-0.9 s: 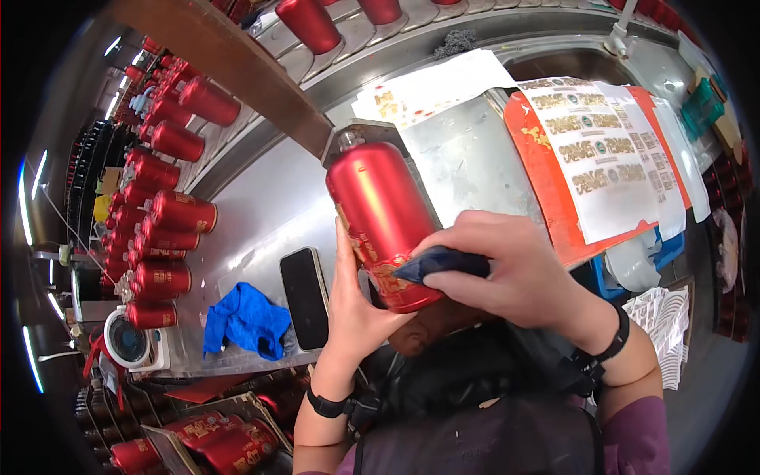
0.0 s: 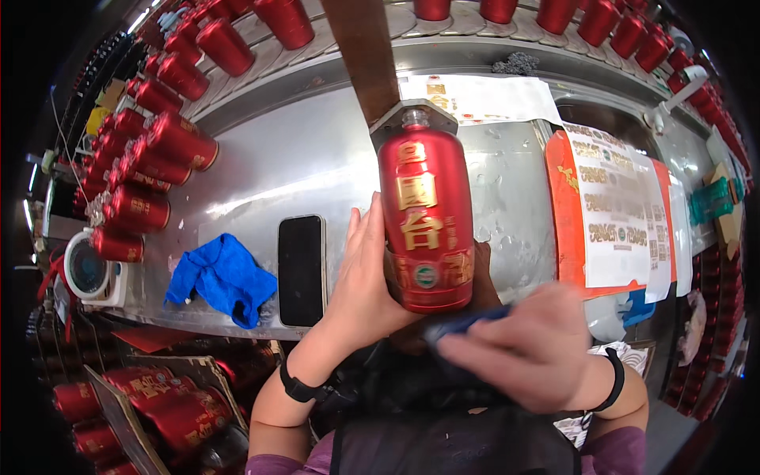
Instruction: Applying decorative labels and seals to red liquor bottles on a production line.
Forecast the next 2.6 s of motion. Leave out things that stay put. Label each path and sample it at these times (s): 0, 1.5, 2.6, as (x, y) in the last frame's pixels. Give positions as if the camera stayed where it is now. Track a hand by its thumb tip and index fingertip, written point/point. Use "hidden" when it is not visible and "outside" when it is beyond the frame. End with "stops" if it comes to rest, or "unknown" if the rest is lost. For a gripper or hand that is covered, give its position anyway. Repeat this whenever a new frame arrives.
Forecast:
dark blue squeegee: (463, 324) (555, 296) (454, 322)
left hand: (435, 298)/(378, 193) (446, 266)/(387, 192) (463, 306)/(379, 188)
right hand: (490, 361)/(463, 336) (544, 308)/(555, 286) (483, 327)/(451, 297)

